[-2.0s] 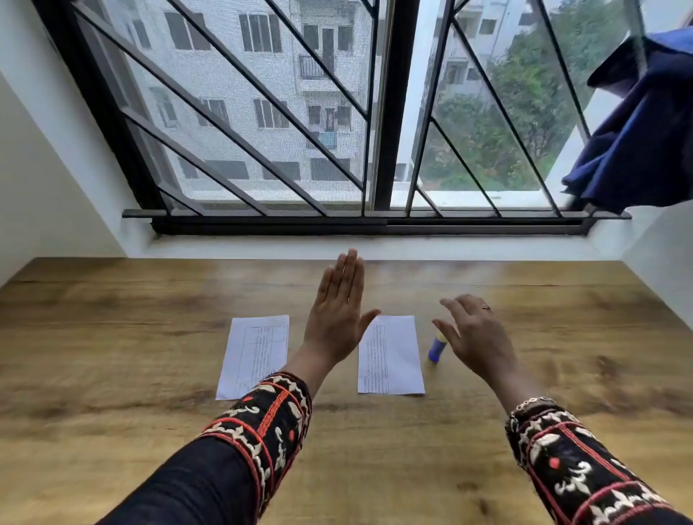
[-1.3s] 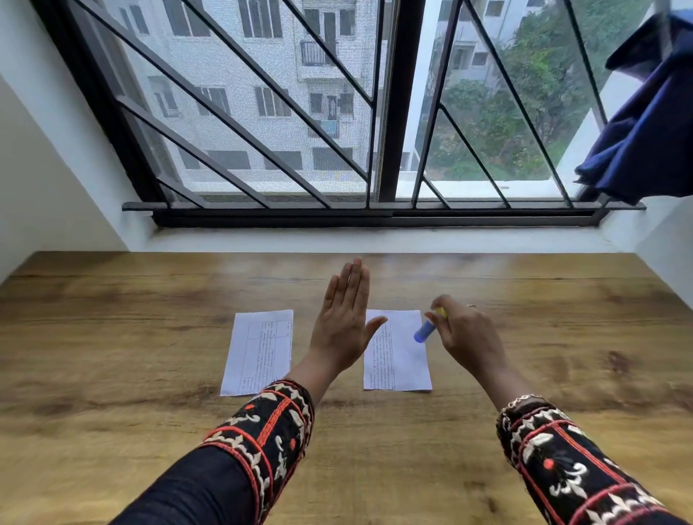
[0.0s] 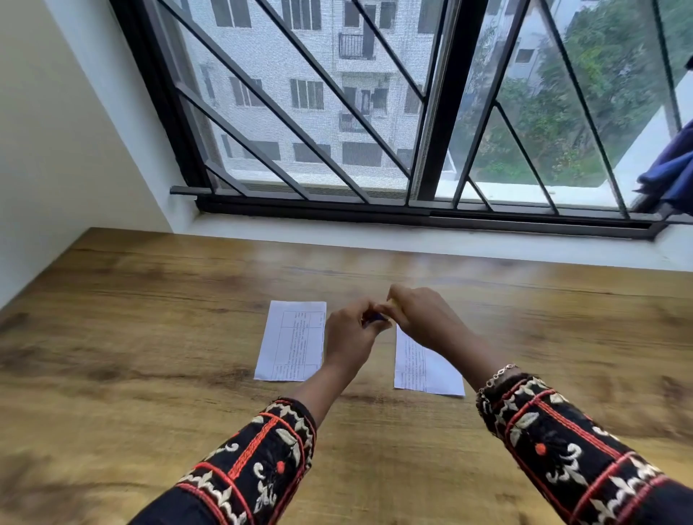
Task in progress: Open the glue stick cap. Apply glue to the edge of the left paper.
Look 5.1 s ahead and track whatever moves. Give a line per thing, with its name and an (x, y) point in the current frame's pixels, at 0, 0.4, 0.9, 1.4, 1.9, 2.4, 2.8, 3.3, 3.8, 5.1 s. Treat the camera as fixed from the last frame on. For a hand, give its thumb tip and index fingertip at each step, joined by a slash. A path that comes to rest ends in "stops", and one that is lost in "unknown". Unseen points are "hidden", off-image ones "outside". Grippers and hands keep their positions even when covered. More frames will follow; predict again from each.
blue glue stick: (375, 317) (362, 321) (357, 323) (358, 325) (356, 325) (352, 321) (339, 328) (337, 337) (346, 327) (360, 321)
yellow glue cap: (388, 311) (382, 310) (373, 315) (374, 316) (376, 317) (379, 310) (380, 335) (369, 357) stops
left hand: (390, 322)/(385, 318) (382, 322)/(376, 320) (375, 327)/(369, 318) (374, 331)/(366, 321) (371, 329)/(366, 322) (363, 328)/(356, 321) (345, 331)/(342, 319) (344, 338)/(339, 328) (356, 326)/(347, 317) (365, 321)/(364, 311)
right hand: (375, 303)/(391, 301) (368, 312)/(380, 301) (364, 306)/(378, 308) (367, 316)/(373, 307) (371, 328)/(369, 310) (374, 316)/(374, 306) (369, 343)/(370, 330) (375, 366)/(363, 352) (374, 334)/(370, 316) (368, 322)/(355, 326)

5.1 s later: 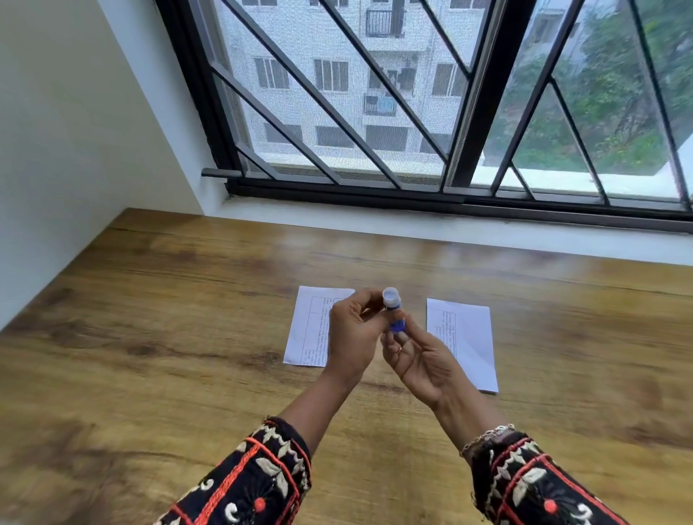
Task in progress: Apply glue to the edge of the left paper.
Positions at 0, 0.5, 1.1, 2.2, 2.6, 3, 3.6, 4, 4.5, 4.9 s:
blue glue stick: (394, 311) (397, 310) (396, 314) (401, 304) (419, 276) (358, 272) (325, 281) (320, 280) (328, 284) (349, 287)
left hand: (399, 311)/(400, 301) (400, 309)/(403, 298) (400, 314)/(402, 300) (367, 307)/(368, 289) (337, 341)/(331, 311) (346, 353)/(343, 322) stops
right hand: (402, 313)/(388, 316) (407, 307)/(388, 323) (404, 309)/(388, 326) (413, 299)/(395, 307) (421, 275)/(413, 276) (351, 275)/(348, 271) (320, 287)/(321, 284) (316, 287)/(318, 283) (325, 288)/(327, 285) (345, 292)/(346, 291)

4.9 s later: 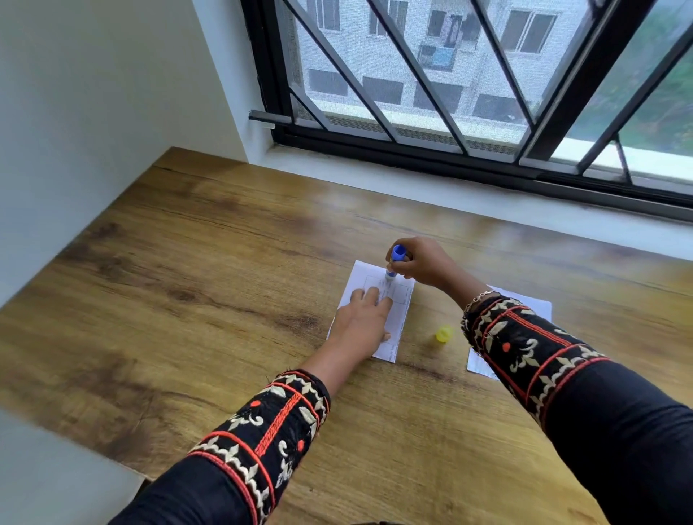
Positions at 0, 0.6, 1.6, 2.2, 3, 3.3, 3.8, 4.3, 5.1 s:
blue glue stick: (396, 260) (416, 261) (403, 304) (397, 343) (443, 305) (448, 300) (443, 272) (416, 261) (417, 282)
left hand: (386, 330)/(384, 298) (387, 329)/(385, 298) (377, 323)/(385, 294) (376, 323)/(385, 294) (376, 301)/(358, 285) (358, 329)/(379, 308) (387, 319)/(381, 291) (376, 315)/(378, 294) (376, 314)/(380, 292)
right hand: (392, 265)/(392, 263) (413, 266)/(412, 263) (397, 312)/(400, 309) (387, 350)/(388, 342) (437, 302)/(434, 299) (444, 296)/(441, 294) (432, 269)/(433, 270) (407, 263)/(414, 264) (407, 286)/(414, 284)

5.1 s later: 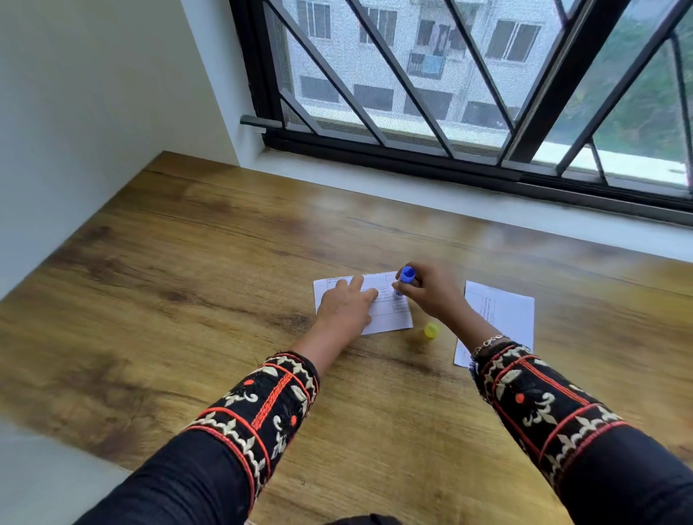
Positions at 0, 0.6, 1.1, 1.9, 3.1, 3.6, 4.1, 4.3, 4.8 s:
blue glue stick: (405, 279) (414, 308) (427, 278) (409, 260) (392, 265) (391, 295) (394, 328) (395, 336) (424, 342)
white paper with printed table: (363, 305) (363, 305) (352, 321) (361, 309) stops
left hand: (366, 312)/(369, 291) (367, 314)/(368, 289) (376, 312)/(348, 298) (370, 324)/(373, 287) stops
right hand: (396, 283)/(402, 282) (402, 311)/(407, 310) (417, 276)/(418, 277) (399, 260)/(402, 262) (383, 268)/(390, 267) (380, 300)/(389, 299) (380, 330)/(387, 324) (380, 338)/(386, 333) (422, 345)/(415, 333)

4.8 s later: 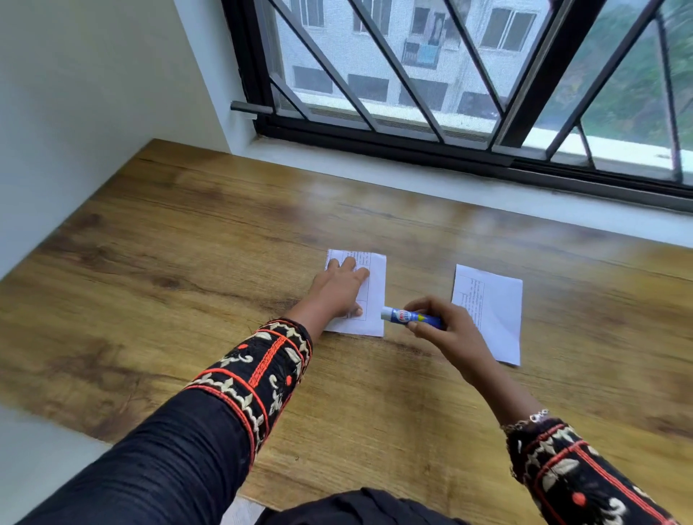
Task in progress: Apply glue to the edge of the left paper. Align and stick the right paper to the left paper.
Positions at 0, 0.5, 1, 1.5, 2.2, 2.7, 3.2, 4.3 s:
blue glue stick: (412, 318) (466, 289) (447, 275) stops
white paper with printed text: (486, 313) (486, 313) (486, 313) (486, 313) (481, 312) (528, 258) (386, 214) (399, 268)
left hand: (358, 309)/(362, 271) (357, 309)/(362, 271) (357, 308)/(362, 270) (358, 307)/(362, 269) (357, 308)/(363, 271) (359, 301)/(363, 270) (374, 198)/(401, 215) (350, 272)/(312, 263)
right hand: (412, 325)/(405, 313) (448, 301)/(458, 286) (434, 288)/(442, 272) (463, 291)/(466, 270) (511, 317)/(515, 304) (548, 253)/(551, 226) (387, 250)/(377, 232) (425, 248)/(422, 241)

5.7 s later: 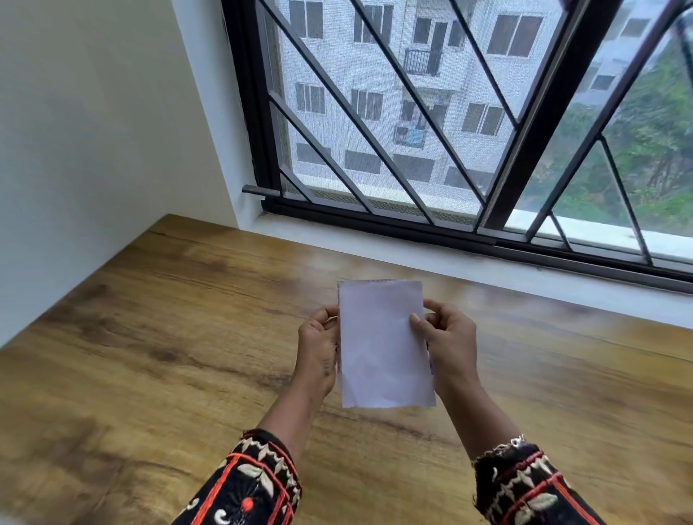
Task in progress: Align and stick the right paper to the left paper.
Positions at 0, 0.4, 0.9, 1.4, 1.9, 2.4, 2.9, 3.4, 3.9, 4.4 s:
white paper with printed text: (384, 343) (385, 342) (387, 339) (389, 336) (392, 330) (378, 271) (396, 249) (414, 245) (417, 229) (417, 243)
left hand: (356, 322)/(352, 314) (361, 327)/(358, 313) (358, 317)/(361, 309) (352, 287)/(353, 288) (361, 276)/(356, 274) (374, 230)/(375, 224) (402, 192)/(398, 194) (399, 173)/(402, 174) (382, 167)/(387, 163) (471, 171)/(466, 165)
right hand: (411, 317)/(413, 298) (411, 315)/(408, 301) (413, 313)/(411, 303) (415, 311)/(412, 303) (420, 303)/(418, 297) (435, 227)/(431, 215) (392, 202)/(397, 199) (417, 194)/(421, 191) (471, 191)/(472, 187) (454, 193)/(455, 193)

